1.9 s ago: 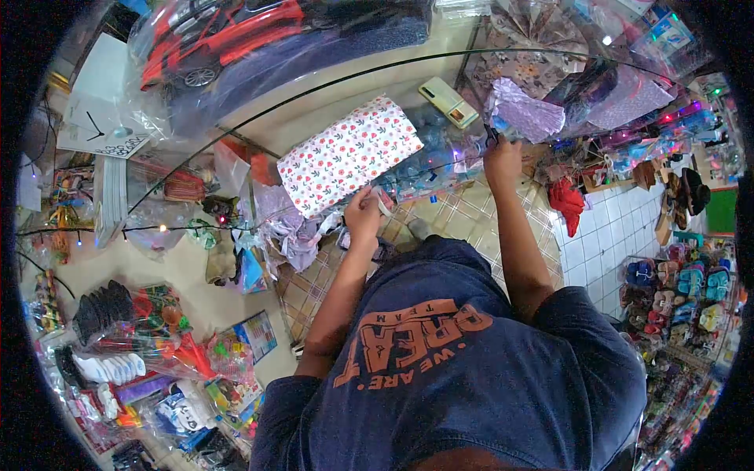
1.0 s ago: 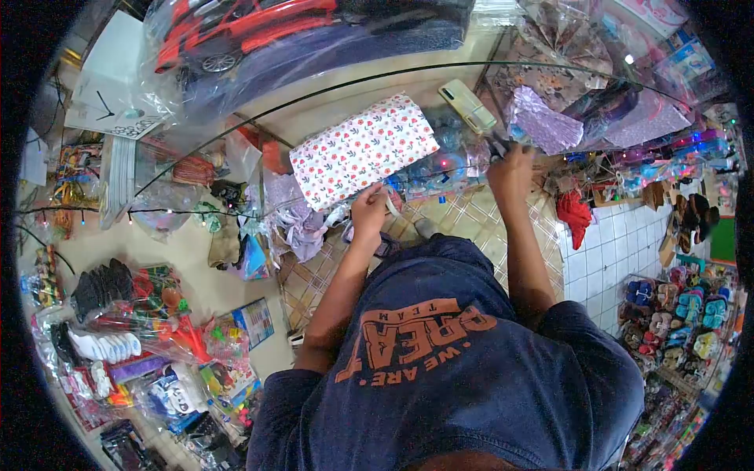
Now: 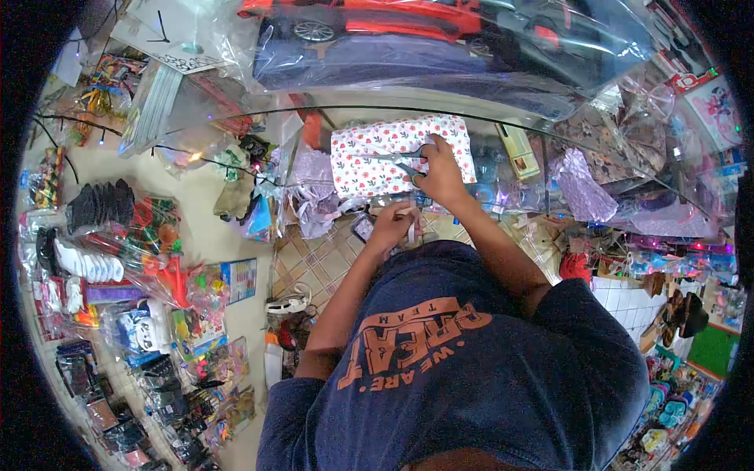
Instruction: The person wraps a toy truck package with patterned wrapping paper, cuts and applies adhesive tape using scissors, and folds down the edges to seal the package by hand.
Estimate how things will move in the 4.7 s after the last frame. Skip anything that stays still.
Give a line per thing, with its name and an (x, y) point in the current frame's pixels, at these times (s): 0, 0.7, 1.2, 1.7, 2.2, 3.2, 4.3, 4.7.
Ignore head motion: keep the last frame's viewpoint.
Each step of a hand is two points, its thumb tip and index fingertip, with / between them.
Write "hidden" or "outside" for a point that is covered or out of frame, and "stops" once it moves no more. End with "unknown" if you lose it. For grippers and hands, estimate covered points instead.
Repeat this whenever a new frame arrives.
black-handled scissors: (399, 160) (440, 180) (467, 212) (452, 206) (449, 204) (468, 224) (492, 166) (489, 167)
roll of white adhesive tape: (412, 228) (415, 228) (414, 229) (412, 232) (413, 237) (419, 222) (418, 241) (429, 229)
left hand: (416, 210)/(417, 202) (413, 217)/(417, 207) (414, 217)/(417, 209) (411, 218)/(416, 211) (414, 226)/(418, 220) (410, 191)/(419, 204) (414, 231)/(416, 225) (422, 226)/(424, 210)
right hand: (414, 177)/(424, 156) (458, 201)/(471, 182) (461, 229)/(485, 223) (452, 219)/(475, 217) (453, 220)/(476, 212) (476, 248)/(490, 240) (495, 190)/(513, 177) (487, 181)/(509, 174)

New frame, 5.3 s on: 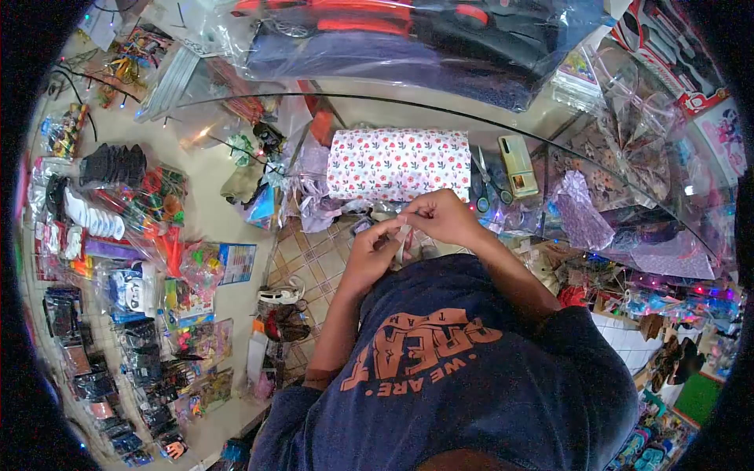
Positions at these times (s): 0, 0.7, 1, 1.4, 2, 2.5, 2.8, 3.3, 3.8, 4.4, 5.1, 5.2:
roll of white adhesive tape: (404, 241) (369, 231) (363, 236) (363, 225) (366, 224) (370, 225) (372, 224) (373, 224) (375, 223) stops
left hand: (398, 238)/(402, 220) (370, 222)/(375, 220) (365, 224)/(367, 220) (361, 215)/(368, 205) (364, 203)/(372, 201) (368, 205)/(374, 202) (368, 211)/(373, 202) (369, 206)/(374, 202) (371, 205)/(373, 201) stops
right hand: (403, 221)/(404, 220) (376, 196)/(380, 196) (373, 188)/(377, 190) (366, 178)/(370, 176) (366, 176)/(371, 172) (365, 178)/(374, 177) (367, 177)/(373, 174) (366, 175)/(372, 173) (368, 174)/(380, 171) (367, 185)/(377, 171) (382, 170)/(390, 160) (417, 166)/(427, 159)

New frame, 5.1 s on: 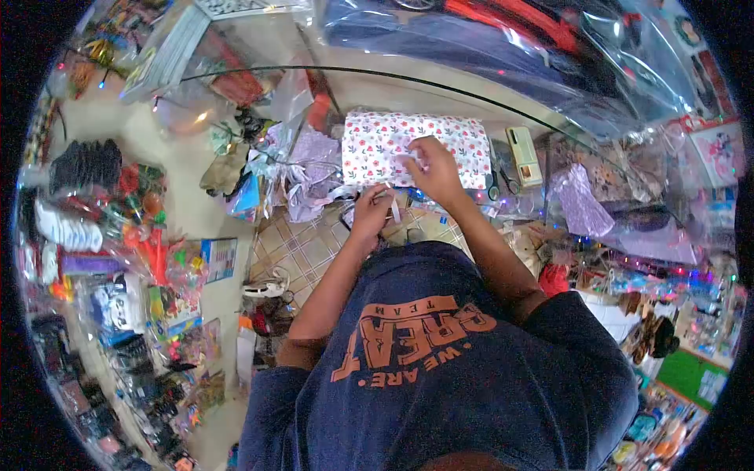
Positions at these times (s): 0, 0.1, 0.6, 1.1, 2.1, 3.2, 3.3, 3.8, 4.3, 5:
black-handled scissors: (497, 174) (497, 174) (501, 182) (500, 193) (478, 227) (426, 177) (424, 175) (421, 173) (423, 176) (459, 175)
right hand: (405, 158)/(413, 148) (442, 155)/(451, 149) (502, 193)/(517, 188) (500, 209)/(510, 211) (485, 248)/(497, 236) (434, 185)/(463, 177) (435, 184)/(459, 176) (436, 181)/(459, 166) (438, 185)/(462, 170) (472, 196)/(472, 185)

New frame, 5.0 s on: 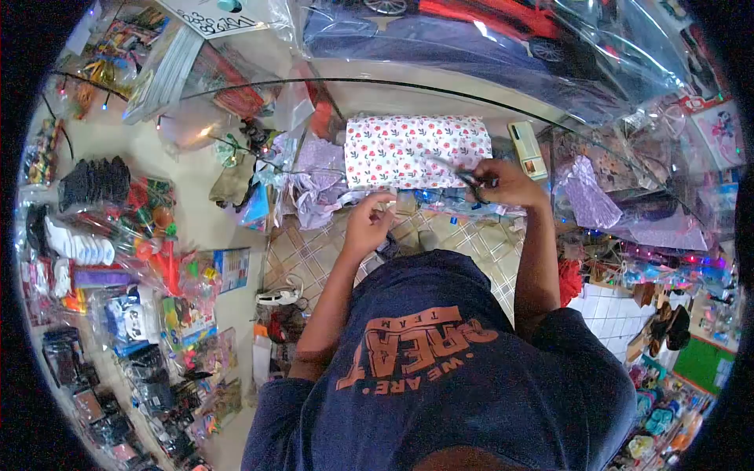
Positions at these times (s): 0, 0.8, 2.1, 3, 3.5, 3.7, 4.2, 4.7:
black-handled scissors: (462, 174) (507, 185) stops
roll of white adhesive tape: (396, 207) (406, 204) (457, 208) (475, 191) (535, 211) (567, 215) (598, 223) (600, 198)
left hand: (391, 210)/(392, 200) (409, 210)/(411, 198) (455, 206)/(459, 187) (476, 169)/(473, 174) (553, 195)/(550, 190) (586, 194)/(588, 184) (627, 200)/(638, 189) (622, 170)/(629, 159)
right hand: (475, 194)/(475, 184) (501, 201)/(523, 199) (516, 191)/(533, 184) (474, 209)/(481, 213) (528, 231)/(538, 232) (560, 232)/(568, 234) (582, 237)/(590, 235) (595, 215)/(596, 213)

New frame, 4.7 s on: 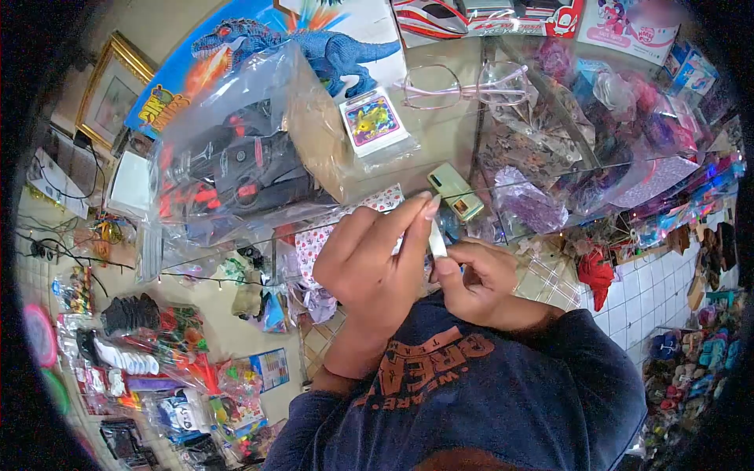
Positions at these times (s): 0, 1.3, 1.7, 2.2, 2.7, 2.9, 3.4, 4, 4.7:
package in floral wrapping paper: (345, 227) (345, 227) (345, 227) (346, 236) (345, 237) (346, 237) (328, 255) (287, 287) (278, 369)
left hand: (424, 208)/(415, 195) (298, 271)/(306, 264) (351, 275)/(354, 290) (346, 267)/(354, 271) (348, 263)/(351, 263) (342, 264)/(352, 263) (344, 276)/(327, 253) (300, 304)/(287, 281) (280, 379)/(267, 351)
right hand: (436, 260)/(443, 255) (478, 208)/(464, 205) (379, 257)/(378, 271) (373, 245)/(372, 260) (335, 219)/(336, 198) (333, 224)/(336, 202) (325, 230)/(340, 221) (316, 276)/(310, 249) (319, 367)/(304, 330)

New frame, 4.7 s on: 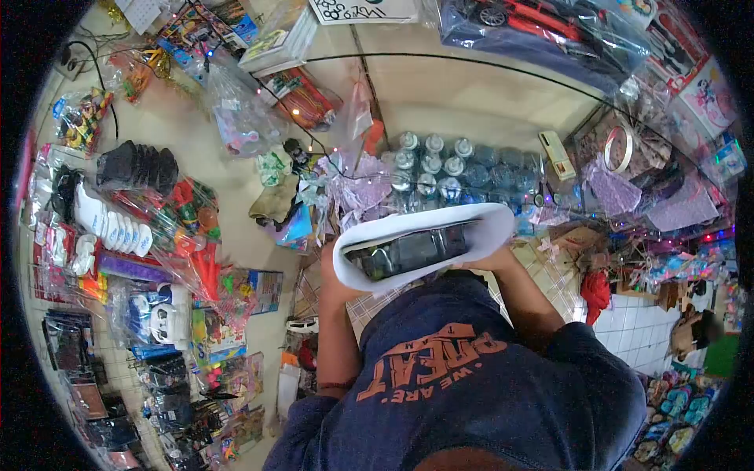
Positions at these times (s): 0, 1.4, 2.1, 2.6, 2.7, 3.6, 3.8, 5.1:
package in floral wrapping paper: (422, 247) (405, 224) (407, 227) (438, 219) (448, 206) (480, 158) (479, 150) (462, 155)
left hand: (383, 274)/(368, 235) (392, 224)/(355, 186) (386, 187)/(385, 179) (421, 172)/(417, 167) (437, 173)/(419, 156) (450, 174)/(473, 165) (455, 172)/(469, 155) (456, 219)/(472, 200)
right hand: (442, 265)/(440, 215) (439, 214)/(458, 169) (434, 219)/(440, 184) (462, 194)/(459, 188) (472, 188)/(472, 182) (488, 200)/(472, 200) (483, 209)/(478, 207) (525, 185)/(497, 177)

